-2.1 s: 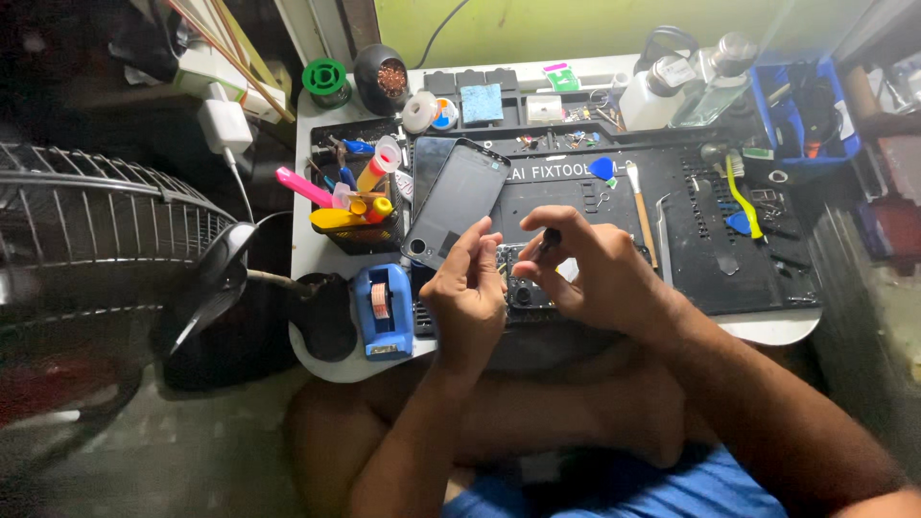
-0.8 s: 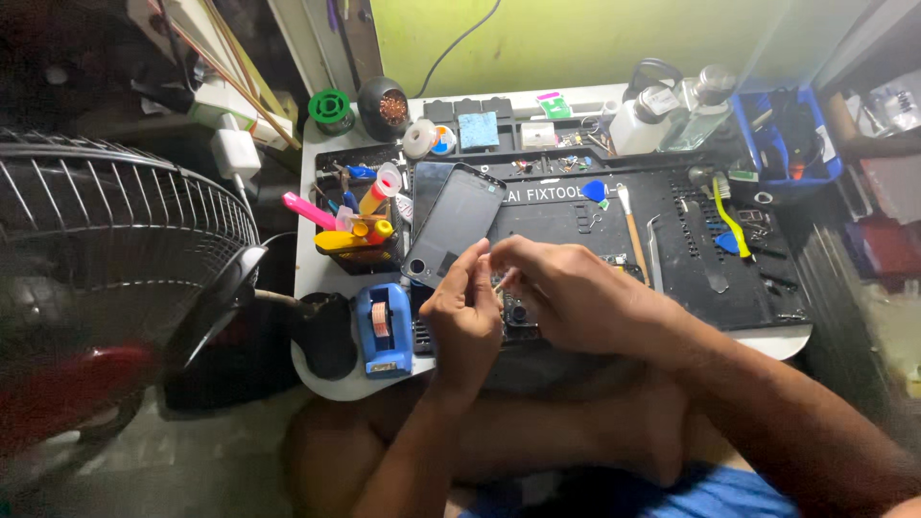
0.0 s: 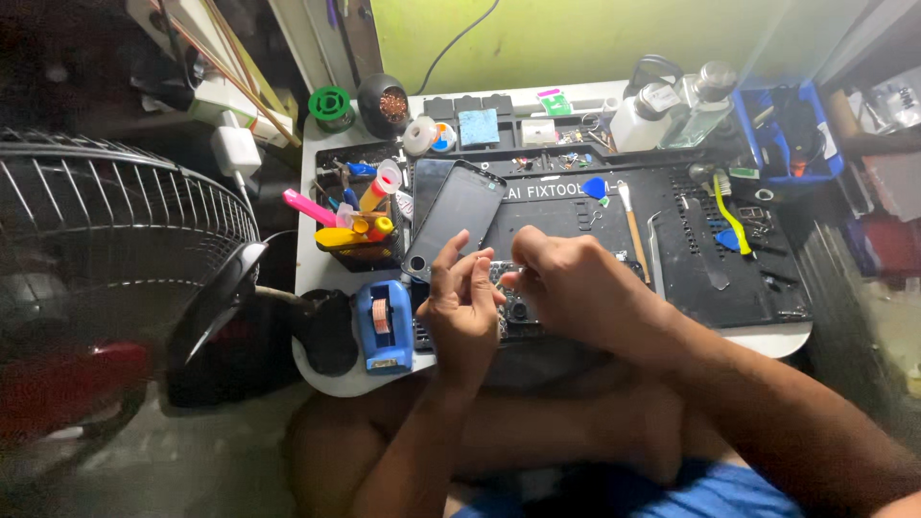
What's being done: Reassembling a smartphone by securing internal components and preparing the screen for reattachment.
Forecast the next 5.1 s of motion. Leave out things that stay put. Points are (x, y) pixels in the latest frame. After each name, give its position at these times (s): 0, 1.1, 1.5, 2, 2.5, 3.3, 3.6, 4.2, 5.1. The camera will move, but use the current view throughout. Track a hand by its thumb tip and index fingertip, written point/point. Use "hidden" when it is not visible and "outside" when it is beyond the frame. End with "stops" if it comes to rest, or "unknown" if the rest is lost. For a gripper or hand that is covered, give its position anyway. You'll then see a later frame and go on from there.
black precision screwdriver: (524, 273) (563, 233) (571, 236) (566, 230) (567, 227) (568, 239) (571, 238) (571, 236) (544, 298)
left hand: (480, 263)/(462, 235) (490, 263)/(479, 243) (502, 269)/(493, 246) (506, 270)/(497, 248) (502, 270)/(498, 251) (503, 269)/(494, 251) (502, 268)/(496, 251) (505, 271)/(498, 249) (487, 262)/(478, 242)
right hand: (517, 279)/(521, 262) (542, 248)/(555, 222) (547, 243)/(568, 222) (548, 237)/(559, 207) (550, 231)/(562, 205) (546, 254)/(558, 228) (546, 252)/(558, 226) (548, 251)/(557, 221) (533, 309)/(521, 293)

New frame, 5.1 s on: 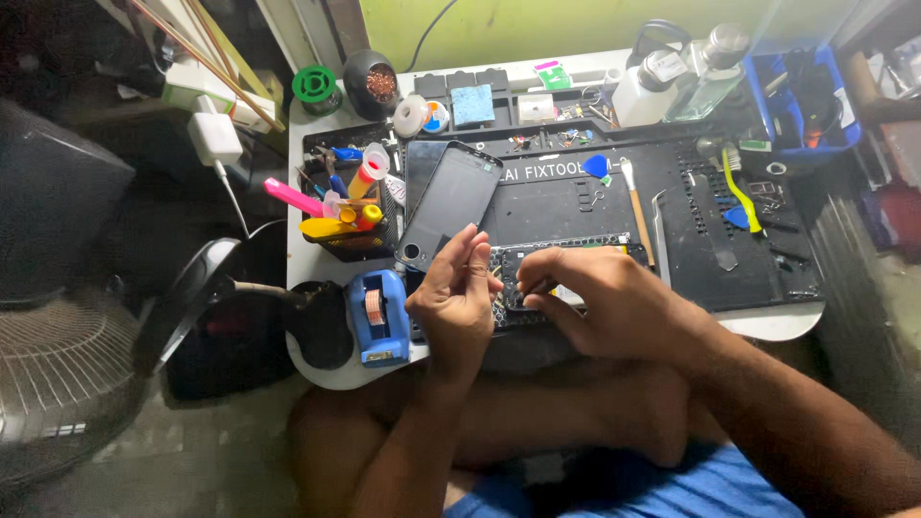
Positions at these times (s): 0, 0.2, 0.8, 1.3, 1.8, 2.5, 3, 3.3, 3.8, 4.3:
black precision screwdriver: (541, 286) (537, 288) (519, 289) hidden hidden hidden hidden hidden (569, 223) (557, 221)
right hand: (530, 298)/(517, 282) (527, 296)/(514, 280) (514, 296)/(516, 284) (512, 288)/(522, 280) (514, 291)/(501, 286) (506, 293)/(505, 279) (506, 297)/(508, 289) (507, 295)/(506, 286) (550, 228)/(570, 203) (537, 227)/(549, 207)

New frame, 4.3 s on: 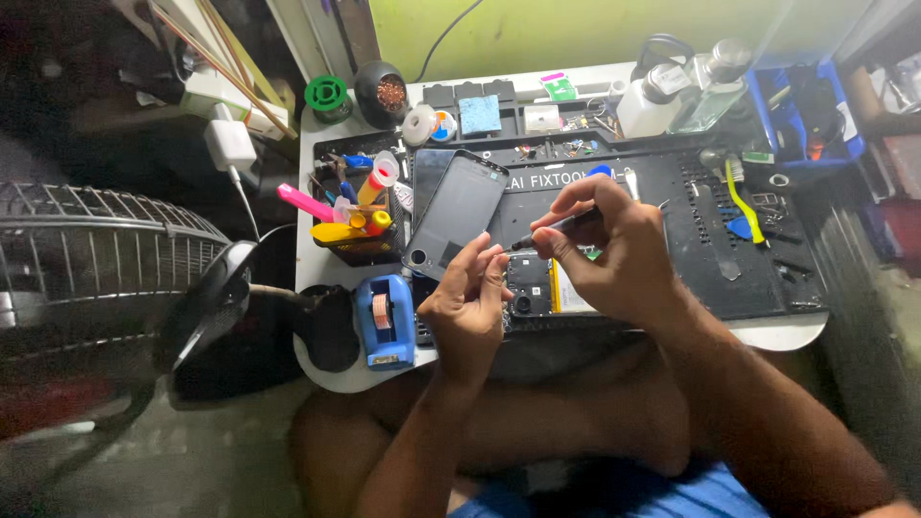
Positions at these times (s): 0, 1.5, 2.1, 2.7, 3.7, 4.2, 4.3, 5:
black precision screwdriver: (563, 227) (567, 227) (579, 255) (582, 259) (572, 275) (567, 274) stops
left hand: (502, 258)/(488, 236) (510, 264)/(496, 237) (501, 259)/(487, 235) (503, 258)/(489, 238) (510, 259)/(498, 242) (516, 262)/(501, 246) (518, 263)/(504, 247) (526, 267)/(512, 254)
right hand: (543, 233)/(555, 214) (552, 236)/(560, 213) (555, 265)/(567, 241) (561, 264)/(569, 245) (559, 279)/(571, 273) (555, 284)/(561, 270) (555, 274)/(571, 268) (552, 278)/(572, 269)

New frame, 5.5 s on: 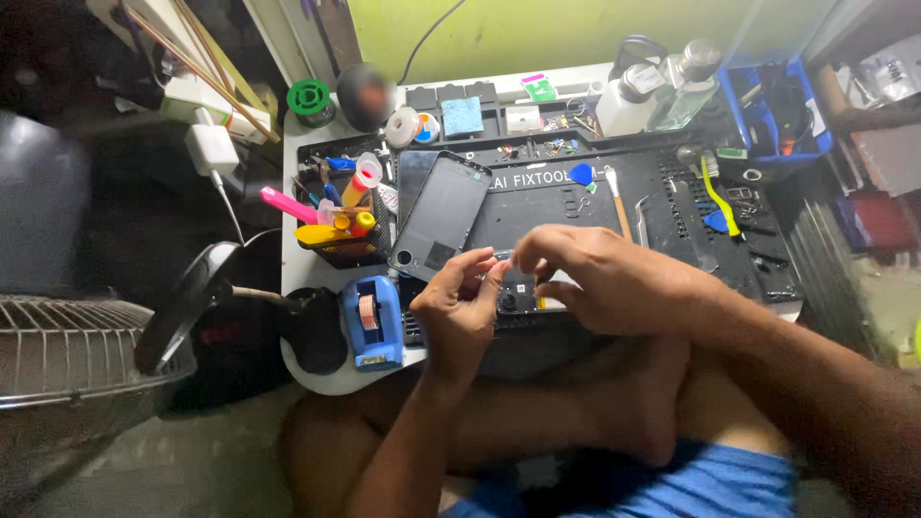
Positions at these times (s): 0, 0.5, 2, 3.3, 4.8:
black precision screwdriver: (544, 273) hidden hidden (560, 241) (564, 241)
left hand: (507, 264)/(494, 254) (506, 264)/(494, 254) (516, 270)/(505, 252) (514, 270)/(505, 252) (474, 259)/(477, 235)
right hand: (535, 291)/(530, 271) (540, 274)/(548, 262) (548, 277)/(551, 272) (545, 247)/(552, 231) (548, 249)/(547, 232)

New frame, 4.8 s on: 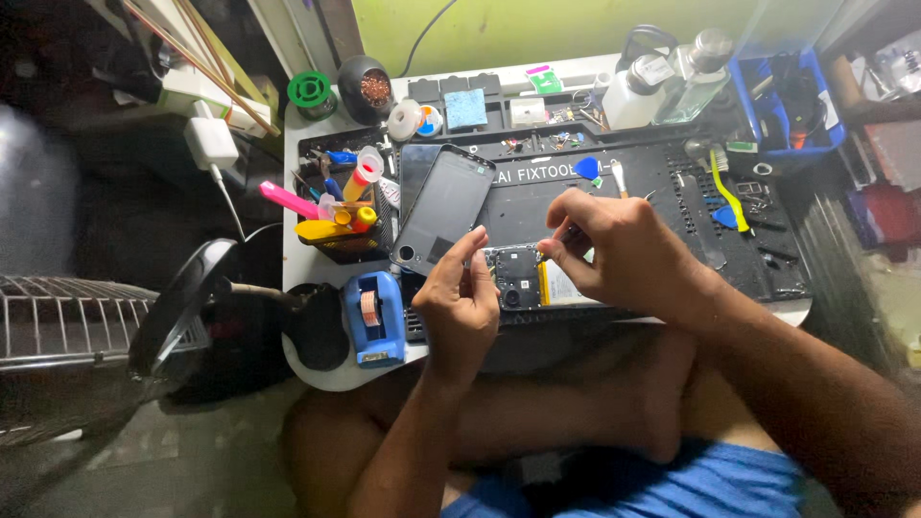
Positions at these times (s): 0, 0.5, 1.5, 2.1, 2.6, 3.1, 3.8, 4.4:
black precision screwdriver: (568, 237) (559, 237) (548, 239) (545, 237) (548, 237) (494, 207) (561, 210) (567, 214)
left hand: (477, 255)/(480, 231) (480, 255)/(484, 232) (517, 269)/(516, 247) (515, 267)/(518, 247) (522, 274)/(522, 268) (517, 278)/(516, 283) (516, 262)/(501, 244) (516, 259)/(514, 251)
right hand: (552, 245)/(551, 229) (544, 248)/(541, 230) (537, 253)/(526, 226) (538, 250)/(530, 230) (536, 246)/(544, 229) (480, 219)/(481, 194) (542, 206)/(554, 190) (548, 210)/(558, 192)

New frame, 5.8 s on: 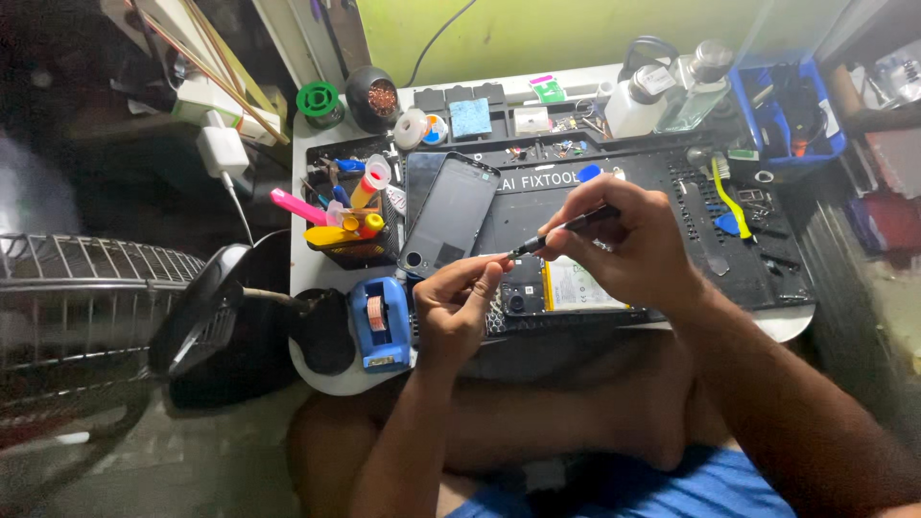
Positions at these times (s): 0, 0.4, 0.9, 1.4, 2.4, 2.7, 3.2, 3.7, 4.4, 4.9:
black precision screwdriver: (567, 229) (565, 235) (573, 233) (554, 276) (530, 288) hidden hidden hidden hidden (525, 300)
black phone back cover: (450, 217) (450, 217) (450, 217) (450, 217) (450, 217) (453, 221) (469, 218) stops
left hand: (498, 263)/(506, 256) (496, 267)/(502, 255) (478, 270)/(482, 237) (478, 266)/(482, 238) (455, 267)/(453, 233) (520, 288)/(524, 282) (493, 286)/(502, 267) (493, 277)/(502, 262) (488, 271)/(493, 257) (490, 270)/(493, 256)
right hand: (549, 237)/(559, 224) (545, 249)/(558, 231) (552, 245)/(559, 217) (541, 291)/(531, 274) (531, 300)/(533, 286) (538, 286)/(541, 290) (535, 297)/(531, 286) (528, 295)/(528, 283) (521, 293)/(528, 284) (522, 310)/(506, 281)

